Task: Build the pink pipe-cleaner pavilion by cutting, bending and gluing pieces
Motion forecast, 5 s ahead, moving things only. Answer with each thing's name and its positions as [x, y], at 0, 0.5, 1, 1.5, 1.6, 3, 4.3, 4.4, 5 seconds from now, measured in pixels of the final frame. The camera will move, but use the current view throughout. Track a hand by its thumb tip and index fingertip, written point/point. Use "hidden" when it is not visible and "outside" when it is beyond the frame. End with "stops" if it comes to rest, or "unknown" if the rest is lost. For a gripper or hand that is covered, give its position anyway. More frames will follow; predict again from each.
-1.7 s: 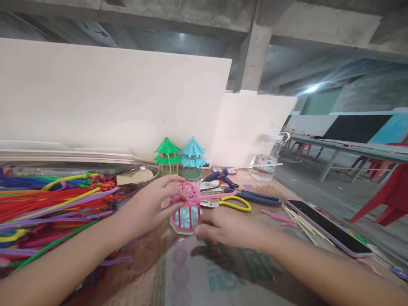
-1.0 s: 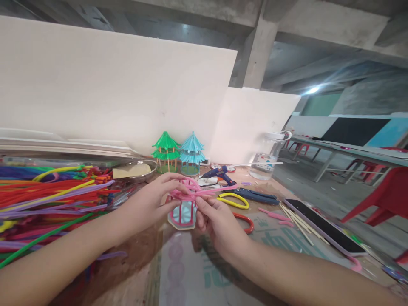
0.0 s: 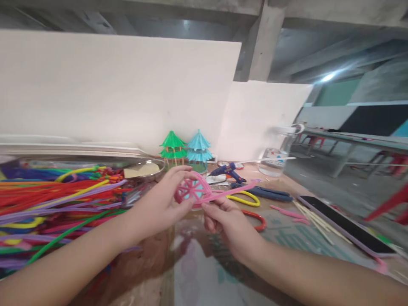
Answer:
left hand: [192, 194]/[200, 181] [185, 185]/[192, 187] [186, 183]/[191, 179] [195, 196]/[193, 201] [194, 196]/[192, 201] [192, 192]/[189, 189] [187, 191]/[187, 181] [188, 192]/[187, 180] [189, 193]/[189, 184]
right hand: [201, 202]/[201, 208] [196, 198]/[198, 203] [204, 191]/[202, 204] [204, 193]/[202, 202] [203, 194]/[201, 201] [201, 197]/[200, 202] [201, 194]/[199, 199] [201, 195]/[200, 201] [202, 196]/[202, 206]

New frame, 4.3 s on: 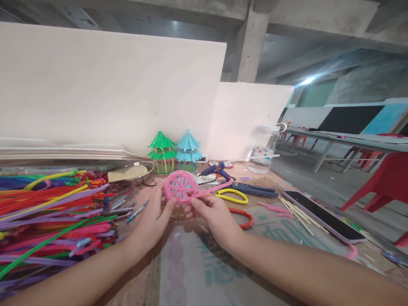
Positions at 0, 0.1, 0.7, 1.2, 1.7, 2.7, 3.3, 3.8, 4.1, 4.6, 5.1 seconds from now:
left hand: [175, 194]/[175, 183] [176, 194]/[175, 182] [177, 196]/[177, 186] [177, 196]/[177, 187] [168, 189]/[170, 181] [170, 189]/[170, 179] [170, 189]/[170, 179] [176, 195]/[177, 183] stops
right hand: [188, 197]/[187, 201] [188, 197]/[189, 204] [189, 199]/[190, 209] [189, 199]/[190, 207] [204, 183]/[202, 194] [193, 197]/[194, 201] [192, 196]/[194, 194] [190, 198]/[195, 210] [191, 197]/[196, 211] [192, 205]/[199, 214] [191, 204]/[194, 209]

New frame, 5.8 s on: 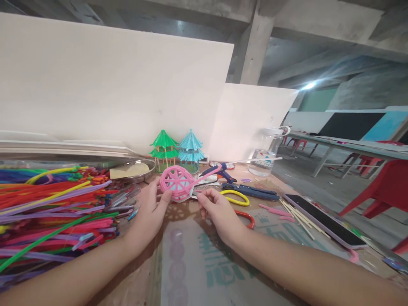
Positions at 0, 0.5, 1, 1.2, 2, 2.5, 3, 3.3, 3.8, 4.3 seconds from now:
pink pipe-cleaner pavilion: [178, 184] [176, 184] [175, 185] [177, 185] [179, 185] [180, 185] [180, 184] [181, 184] [181, 185] [186, 189]
left hand: [171, 188]/[170, 178] [168, 187]/[168, 179] [168, 188]/[169, 181] [170, 189]/[170, 181] [173, 191]/[173, 179] [173, 190]/[173, 179] [174, 191]/[173, 179] [175, 191]/[174, 179] [175, 191]/[174, 179] [180, 196]/[181, 182]
right hand: [195, 192]/[199, 200] [189, 198]/[195, 205] [189, 197]/[194, 206] [192, 195]/[193, 209] [190, 201]/[196, 198] [192, 197]/[194, 199] [200, 195]/[201, 205] [190, 201]/[193, 204] [193, 197]/[194, 199] [194, 198]/[198, 208]

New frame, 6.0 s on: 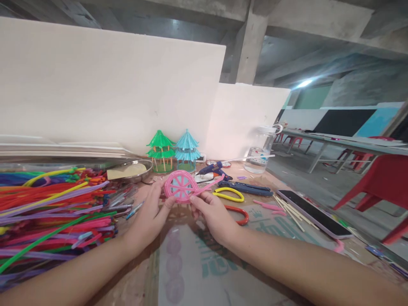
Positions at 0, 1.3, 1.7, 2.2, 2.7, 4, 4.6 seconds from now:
pink pipe-cleaner pavilion: [180, 187] [177, 200] [180, 202] [181, 207] [182, 210] [183, 210] [182, 206]
left hand: [173, 193]/[175, 181] [171, 191]/[173, 173] [177, 193]/[169, 168] [187, 202]/[183, 181] [186, 204]/[188, 184] [178, 202]/[182, 205] [178, 199]/[185, 202]
right hand: [187, 195]/[192, 205] [195, 200]/[201, 211] [204, 184]/[193, 184] [196, 200]/[187, 198] [206, 188]/[194, 196] [216, 177]/[215, 180] [213, 176]/[215, 174]

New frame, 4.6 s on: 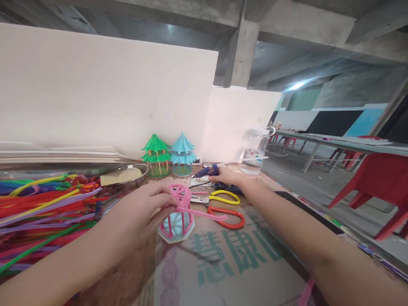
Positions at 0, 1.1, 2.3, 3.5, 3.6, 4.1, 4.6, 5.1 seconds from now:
blue hot glue gun: [208, 172] [216, 185] [210, 190] [209, 191] [209, 191] [221, 172] [203, 172] [207, 172]
left hand: [173, 206]/[180, 209] [173, 201]/[170, 207] [172, 202]/[171, 209] [172, 202]/[172, 210] [171, 201]/[172, 210] [171, 202]/[170, 209] [173, 203]/[170, 210] [173, 220]/[174, 179]
right hand: [209, 180]/[212, 178] [214, 195]/[217, 204] [210, 203]/[218, 208] [214, 204]/[216, 205] [214, 204]/[216, 205] [221, 179]/[224, 189] [206, 178]/[207, 178] [219, 181]/[219, 179]

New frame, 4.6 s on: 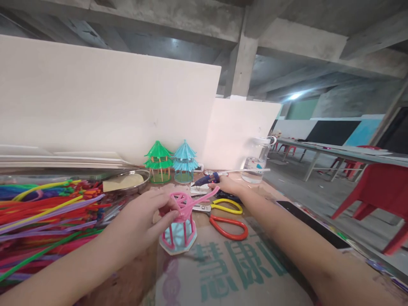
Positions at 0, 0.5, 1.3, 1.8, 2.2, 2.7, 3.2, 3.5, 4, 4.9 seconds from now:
pink pipe-cleaner pavilion: [178, 224] [178, 221] [181, 216] [181, 216] [180, 217] [185, 216] stops
left hand: [177, 210]/[174, 218] [177, 228]/[178, 186] [183, 223]/[179, 184] [180, 224]/[179, 184] [180, 223]/[183, 187] [179, 217]/[183, 216] [176, 215]/[185, 214] [177, 217]/[185, 217] [179, 216]/[183, 207] [175, 209]/[182, 210]
right hand: [209, 185]/[210, 185] [221, 189]/[221, 187] [206, 226]/[196, 225] [204, 215]/[198, 221] [202, 216]/[198, 224] [201, 216]/[195, 221] [202, 215]/[196, 219] [201, 215]/[195, 221] [202, 214]/[200, 221] [200, 214]/[196, 218]

